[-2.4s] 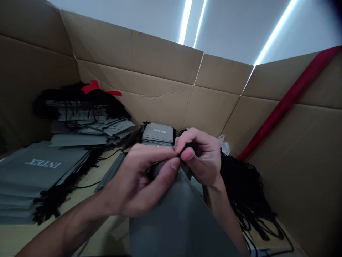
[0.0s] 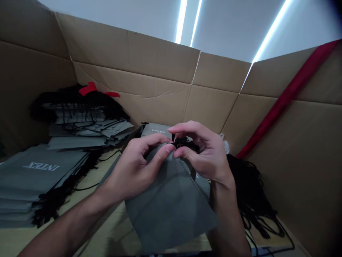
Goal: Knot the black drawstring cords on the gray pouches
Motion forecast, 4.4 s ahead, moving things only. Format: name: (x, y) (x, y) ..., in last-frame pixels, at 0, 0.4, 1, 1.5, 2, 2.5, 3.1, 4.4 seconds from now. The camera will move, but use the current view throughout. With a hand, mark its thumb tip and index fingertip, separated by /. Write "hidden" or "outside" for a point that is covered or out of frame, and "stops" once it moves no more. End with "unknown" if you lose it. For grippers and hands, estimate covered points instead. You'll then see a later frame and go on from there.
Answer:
gray INTEX drawstring pouch: (168, 203) (164, 210) (177, 193) (158, 211) (165, 197) (162, 180) (162, 182) (158, 196)
gray INTEX drawstring pouch: (202, 188) (197, 182) (198, 183) (196, 197) (200, 194) (182, 197) (175, 210) (200, 204)
left hand: (174, 145)/(176, 154) (175, 147)/(177, 154) (174, 155)/(182, 160) (180, 147)/(173, 165) (173, 147)/(175, 151) (175, 148)/(181, 140) (174, 154)/(176, 152) (176, 142)/(168, 140)
right hand: (167, 157)/(168, 134) (169, 145)/(170, 144) (173, 138)/(173, 145) (172, 154)/(173, 132) (180, 146)/(182, 137) (167, 140)/(176, 147) (169, 135)/(174, 149) (170, 141)/(177, 143)

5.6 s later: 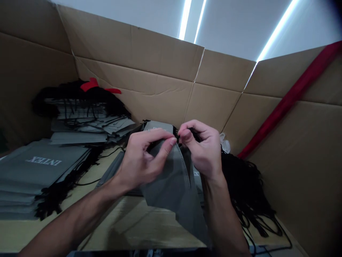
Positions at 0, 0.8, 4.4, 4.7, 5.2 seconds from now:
gray INTEX drawstring pouch: (166, 180) (166, 145) (143, 171) (140, 172) (142, 164)
gray INTEX drawstring pouch: (194, 213) (193, 181) (162, 212) (161, 214) (163, 218)
small stack of gray pouches: (113, 171) (113, 171) (129, 173) (131, 171) (137, 161)
left hand: (175, 140)/(177, 144) (152, 125)/(144, 125) (131, 158)/(128, 159) (133, 162)/(130, 162) (132, 165)/(131, 153)
right hand: (174, 129)/(177, 136) (184, 129)/(191, 137) (154, 170)/(157, 171) (151, 171)/(154, 171) (147, 174)/(152, 159)

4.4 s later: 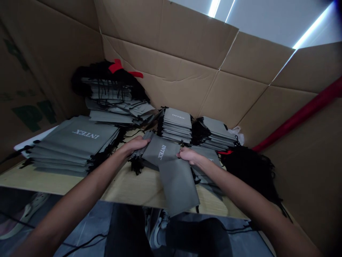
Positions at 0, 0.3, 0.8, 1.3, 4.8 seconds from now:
gray INTEX drawstring pouch: (161, 152) (159, 153) (165, 145) (163, 149) (170, 148)
gray INTEX drawstring pouch: (178, 187) (177, 188) (183, 190) (183, 192) (274, 175)
small stack of gray pouches: (151, 153) (152, 151) (162, 142) (161, 147) (169, 151)
left hand: (152, 140)/(148, 141) (153, 143)/(150, 144) (159, 144)/(154, 135) (157, 149)/(151, 135) (217, 124)/(215, 125)
right hand: (171, 153)/(173, 154) (169, 153)/(171, 153) (170, 154)/(172, 142) (169, 160)/(168, 147) (261, 140)/(273, 118)

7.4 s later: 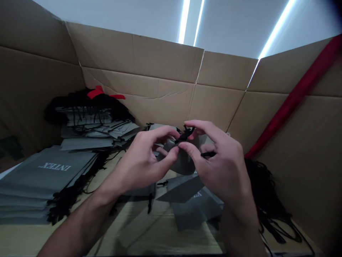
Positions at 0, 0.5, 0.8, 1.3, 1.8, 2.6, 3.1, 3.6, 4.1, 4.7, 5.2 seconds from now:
gray INTEX drawstring pouch: (184, 190) (214, 191) (186, 187) (187, 198) (188, 206) (184, 199) (191, 213) (182, 200) (180, 204) (197, 215) (196, 215)
gray INTEX drawstring pouch: (182, 158) (182, 161) (179, 161) (178, 160) (180, 166) (177, 166) (168, 196) (173, 174) (165, 183) (166, 177) (168, 177)
left hand: (180, 150)/(184, 143) (181, 143)/(183, 139) (182, 144)/(189, 140) (174, 150)/(179, 153) (174, 153)/(177, 154) (173, 147)/(180, 149) (171, 157)/(176, 153) (174, 154)/(180, 155) (177, 148)/(177, 142) (182, 143)/(183, 139) (183, 146)/(179, 137)
right hand: (186, 140)/(184, 124) (193, 139)/(196, 131) (191, 144)/(187, 140) (186, 151)/(182, 146) (182, 153)/(180, 147) (182, 146)/(180, 144) (181, 153)/(181, 149) (184, 152)/(178, 150) (183, 147)/(184, 142) (183, 141)/(183, 140) (184, 144)/(187, 136)

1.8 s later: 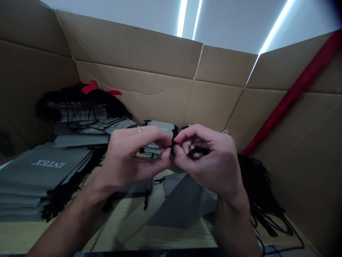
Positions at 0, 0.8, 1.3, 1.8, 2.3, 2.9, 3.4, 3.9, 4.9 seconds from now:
gray INTEX drawstring pouch: (181, 203) (177, 196) (184, 210) (175, 197) (173, 202) (190, 213) (188, 212) (181, 198) (177, 196)
gray INTEX drawstring pouch: (174, 163) (170, 163) (160, 194) (166, 172) (157, 180) (159, 175) (161, 174) (163, 172) (169, 168)
left hand: (168, 149)/(171, 151) (167, 143)/(174, 146) (165, 154)/(169, 150) (168, 151)/(174, 152) (171, 145)/(171, 139) (176, 140)/(177, 135) (177, 143)/(174, 133) (171, 142)/(174, 140) (169, 143)/(177, 144)
right hand: (176, 150)/(174, 143) (177, 143)/(174, 140) (176, 150)/(175, 145) (178, 149)/(172, 146) (177, 144)/(179, 138) (177, 138)/(178, 136) (178, 140)/(181, 132) (182, 143)/(181, 140) (181, 141)/(178, 139)

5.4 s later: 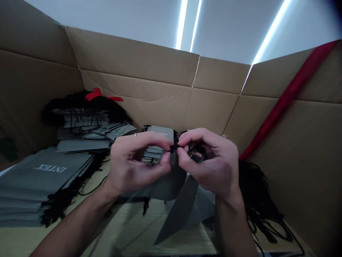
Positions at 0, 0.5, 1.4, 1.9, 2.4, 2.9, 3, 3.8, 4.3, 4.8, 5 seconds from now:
gray INTEX drawstring pouch: (179, 208) (184, 209) (198, 220) (189, 215) (209, 217) (203, 219) (200, 217) (189, 209) (178, 203) (175, 210) (180, 213)
gray INTEX drawstring pouch: (166, 183) (160, 182) (158, 188) (170, 174) (162, 184) (162, 173) (159, 173) (162, 184) (163, 186) (159, 189) (156, 192)
left hand: (167, 155)/(171, 152) (174, 147)/(171, 143) (178, 156)/(175, 150) (178, 153)/(180, 152) (175, 155)/(177, 154) (171, 161)/(170, 165) (167, 158)/(168, 161) (168, 149)/(173, 152) (169, 155)/(176, 151) (166, 158)/(168, 158) (166, 156)/(167, 155)
right hand: (180, 150)/(179, 148) (181, 147)/(180, 144) (177, 150)/(176, 147) (181, 140)/(184, 141) (172, 168)/(176, 150) (172, 161)/(178, 157) (170, 158)/(175, 155) (180, 150)/(179, 145) (180, 153)/(179, 148) (176, 155)/(176, 151) (176, 152)/(177, 149)

